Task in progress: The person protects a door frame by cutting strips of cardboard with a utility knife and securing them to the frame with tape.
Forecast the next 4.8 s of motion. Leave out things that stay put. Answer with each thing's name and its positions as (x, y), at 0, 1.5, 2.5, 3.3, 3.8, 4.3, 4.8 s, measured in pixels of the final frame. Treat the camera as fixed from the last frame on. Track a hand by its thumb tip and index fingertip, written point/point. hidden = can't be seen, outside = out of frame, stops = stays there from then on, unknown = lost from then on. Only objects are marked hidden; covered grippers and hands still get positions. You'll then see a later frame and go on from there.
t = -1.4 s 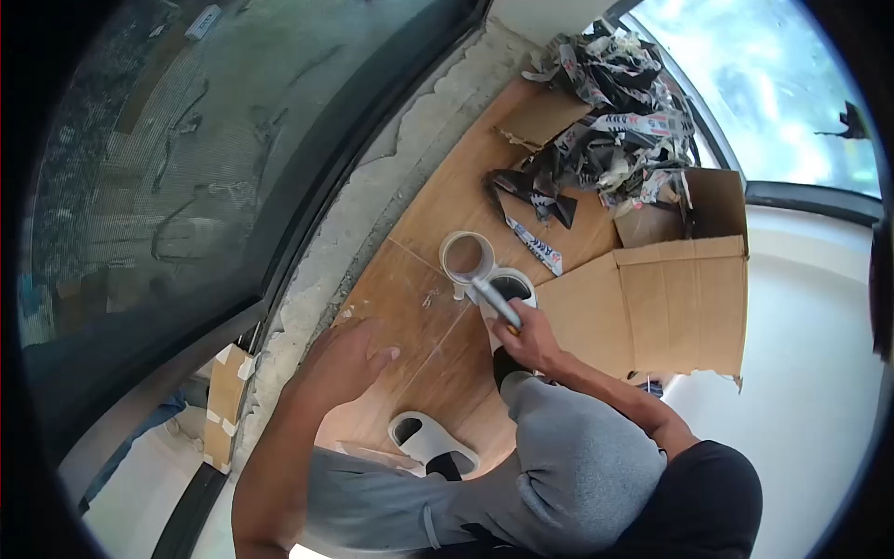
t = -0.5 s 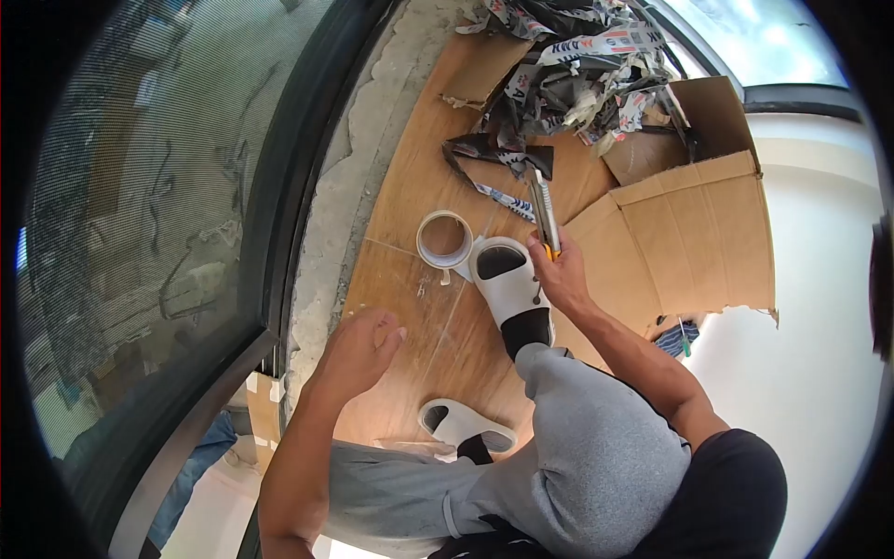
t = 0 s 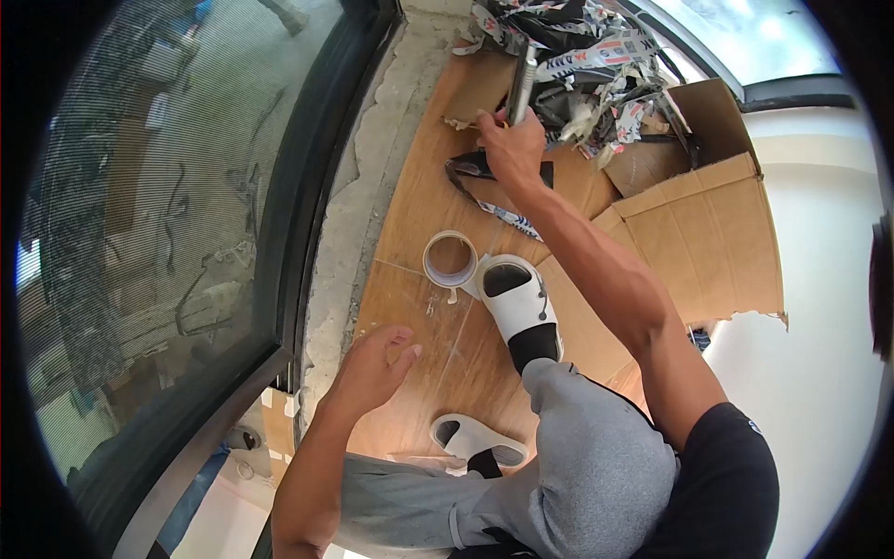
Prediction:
yellow and silver utility knife: (521, 87) (661, 36) hidden (667, 17) (395, 91) (398, 370) (386, 362)
brown cardboard piece: (479, 89) (502, 182) (407, 291) (294, 412) (299, 372) (297, 352) (292, 362)
left hand: (414, 348)/(404, 335) (464, 246)/(468, 234) (345, 362)/(339, 340) (277, 444)/(273, 436) (284, 422)/(279, 413) (271, 402)/(268, 394) (276, 419)/(273, 412)
right hand: (479, 111)/(499, 125) (629, 62)/(631, 66) (649, 49)/(669, 77) (647, 23)/(661, 31) (381, 130)/(401, 133) (406, 382)/(399, 369) (404, 379)/(390, 364)

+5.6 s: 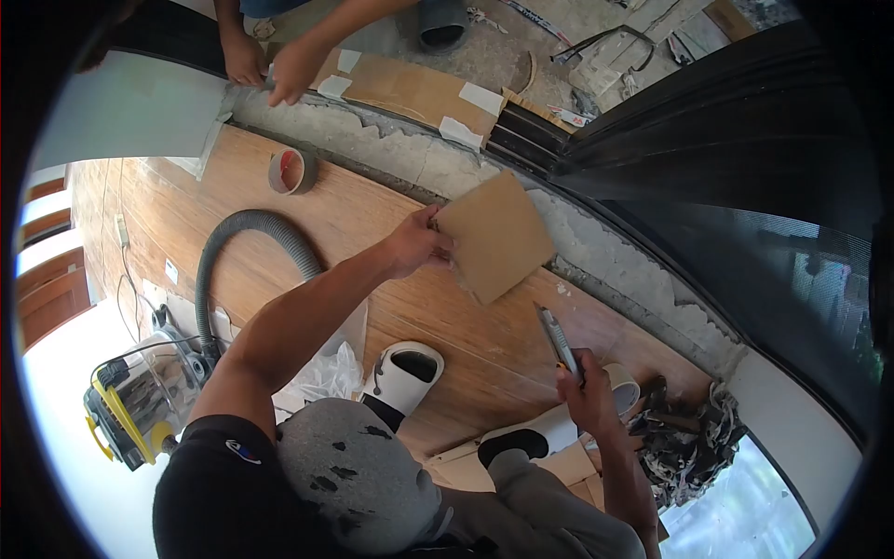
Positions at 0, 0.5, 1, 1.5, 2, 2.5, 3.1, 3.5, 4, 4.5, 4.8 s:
yellow and silver utility knife: (560, 345) (558, 347) (551, 356) (554, 353) (545, 336) (516, 253) (505, 241) (526, 234) (526, 221) (488, 217) (500, 226)
brown cardboard piece: (496, 236) (471, 145) (509, 140) (498, 144) (486, 252) (477, 242) (471, 241) (471, 225) stops
left hand: (453, 242)/(459, 220) (435, 173)/(441, 156) (479, 162)/(480, 152) (464, 164)/(468, 154) (447, 250)/(457, 228) (445, 249)/(442, 262) (442, 269)/(431, 246) (502, 261)/(436, 231) (504, 262)/(436, 220) stops
right hand: (559, 373)/(565, 358) (548, 376)/(563, 354) (540, 383)/(557, 362) (542, 380)/(560, 357) (546, 376)/(555, 359) (521, 289)/(536, 292) (512, 272)/(523, 256) (532, 259)/(538, 240) (536, 241)/(545, 222) (498, 239)/(515, 227) (512, 250)/(521, 239)

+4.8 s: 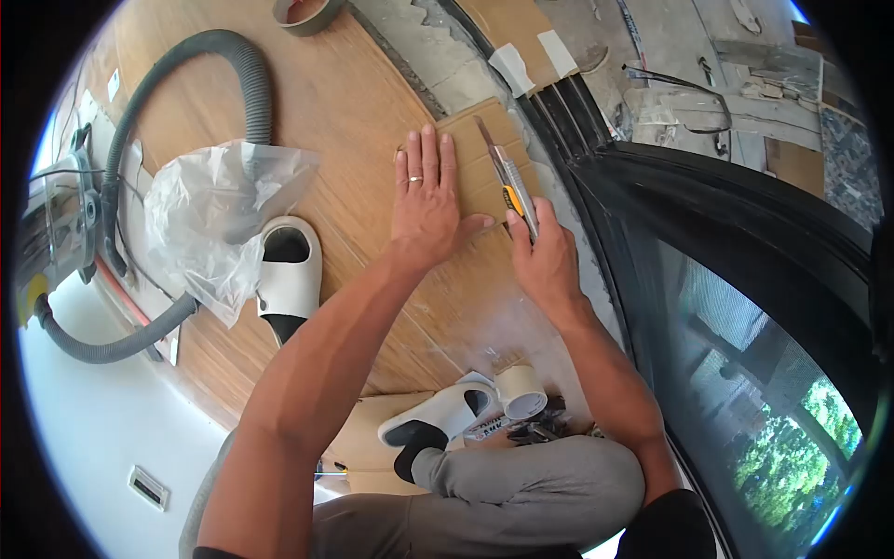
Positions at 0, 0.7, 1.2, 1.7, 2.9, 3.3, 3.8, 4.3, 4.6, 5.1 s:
yellow and silver utility knife: (511, 183) (481, 170) (468, 164) (459, 153) (466, 165) (475, 178) (484, 187) (489, 198) (495, 207) (500, 217)
brown cardboard piece: (483, 161) (486, 157) (491, 151) (494, 149) (498, 146) (499, 149) (499, 153) hidden hidden hidden
left hand: (490, 220)/(444, 138) (479, 217)/(437, 139) (478, 213)/(434, 138) (467, 213)/(437, 140) stops
right hand: (513, 216)/(524, 208) (490, 202)/(509, 201) (485, 207)/(501, 203) (484, 194)/(494, 177) (487, 214)/(498, 194) (488, 226)/(507, 203) (491, 232)/(510, 213) (510, 241)/(521, 227) (515, 249)/(526, 237) (521, 259)/(528, 244)

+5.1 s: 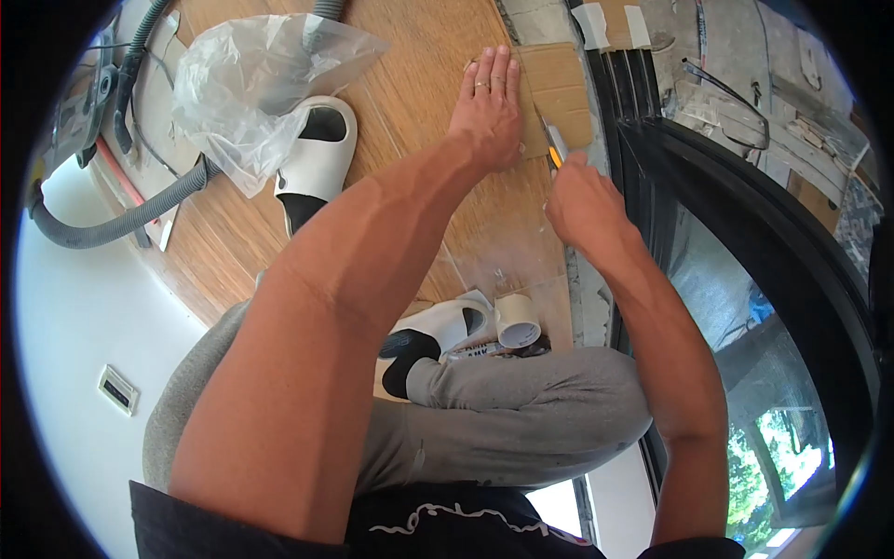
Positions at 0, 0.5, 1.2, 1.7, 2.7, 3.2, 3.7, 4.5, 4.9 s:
yellow and silver utility knife: (556, 145) (561, 162) (569, 187) (564, 184) (648, 298) (614, 419) (593, 406) (592, 422) (586, 424)
brown cardboard piece: hidden hidden (550, 96) (555, 104) (555, 104) (564, 115) (563, 128) (571, 133) (595, 58)
narrow cardboard strip: hidden hidden hidden hidden (495, 165) (469, 171) stops
right hand: (567, 187)/(574, 177) (573, 207)/(581, 195) (578, 227)/(586, 220) (576, 226)/(583, 218) (645, 346)/(656, 341) (587, 471)/(599, 448) (562, 466)/(578, 435) (565, 480)/(585, 445) (564, 484)/(588, 441)

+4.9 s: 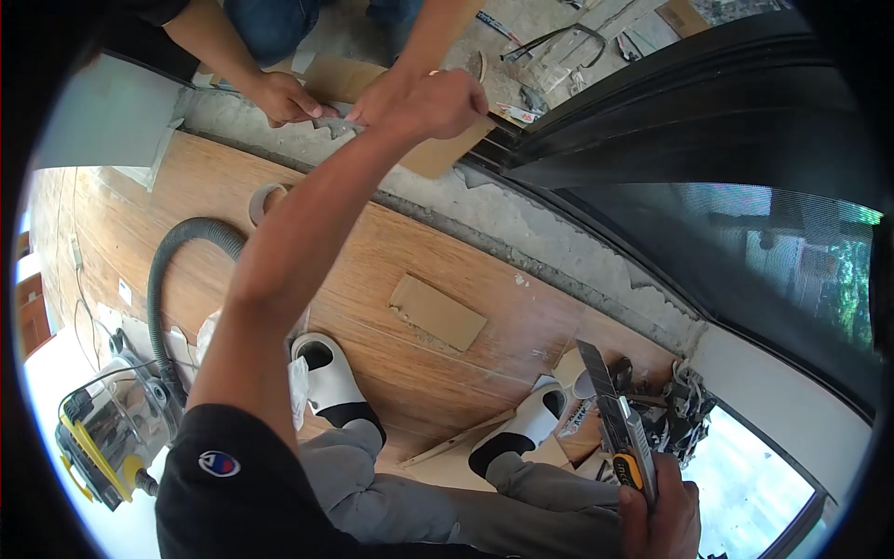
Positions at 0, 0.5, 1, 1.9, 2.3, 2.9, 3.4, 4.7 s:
yellow and silver utility knife: (624, 436) (626, 442) (619, 443) (619, 441) (614, 438) (613, 437) (612, 444) (606, 452)
brown cardboard piece: (444, 144) (474, 128) (472, 124) (474, 134) (476, 134) (477, 135) (472, 118) (476, 126)
left hand: (470, 112)/(481, 106) (467, 160)/(461, 104) (454, 144)/(482, 97) (452, 140)/(489, 110) (443, 135)/(491, 105) (447, 135)/(497, 105) (444, 124)/(483, 93) (482, 167)/(454, 122)
right hand: (633, 497)/(639, 446) (626, 508)/(643, 454) (632, 506)/(638, 458) (627, 499)/(635, 457) (622, 488)/(640, 448) (628, 498)/(632, 454) (628, 500)/(632, 460) (616, 501)/(629, 468)

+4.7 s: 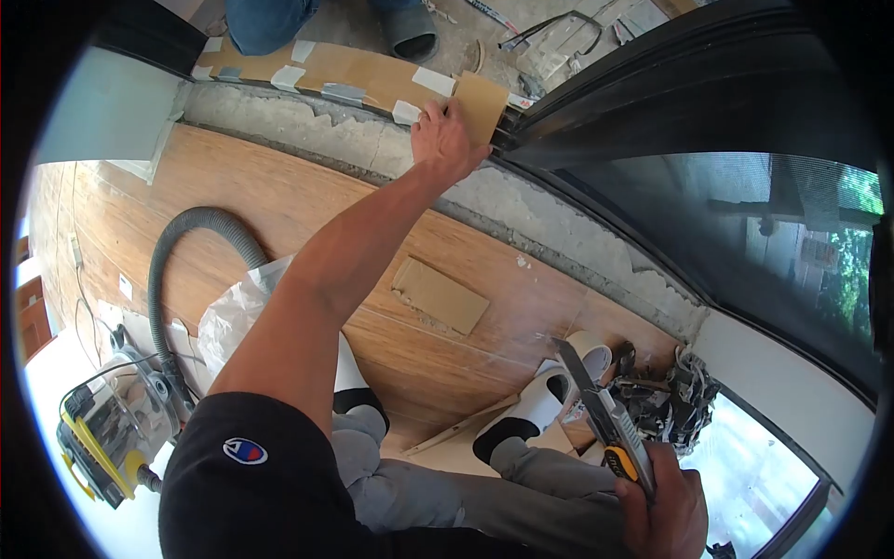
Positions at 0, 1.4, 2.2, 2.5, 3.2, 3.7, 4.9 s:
yellow and silver utility knife: (615, 426) (611, 429) (605, 430) (607, 436) (605, 434) (602, 432) (595, 446)
left hand: (482, 149)/(454, 106) (448, 122)/(473, 91) (452, 121)/(475, 95) (455, 123)/(478, 99) (453, 134)/(484, 93) (452, 135)/(485, 97) (456, 121)/(476, 82)
right hand: (627, 477)/(639, 442) (632, 490)/(635, 440) (619, 483)/(629, 446) (627, 493)/(629, 448) (624, 494)/(628, 446) (625, 491)/(624, 449) (615, 493)/(635, 464)

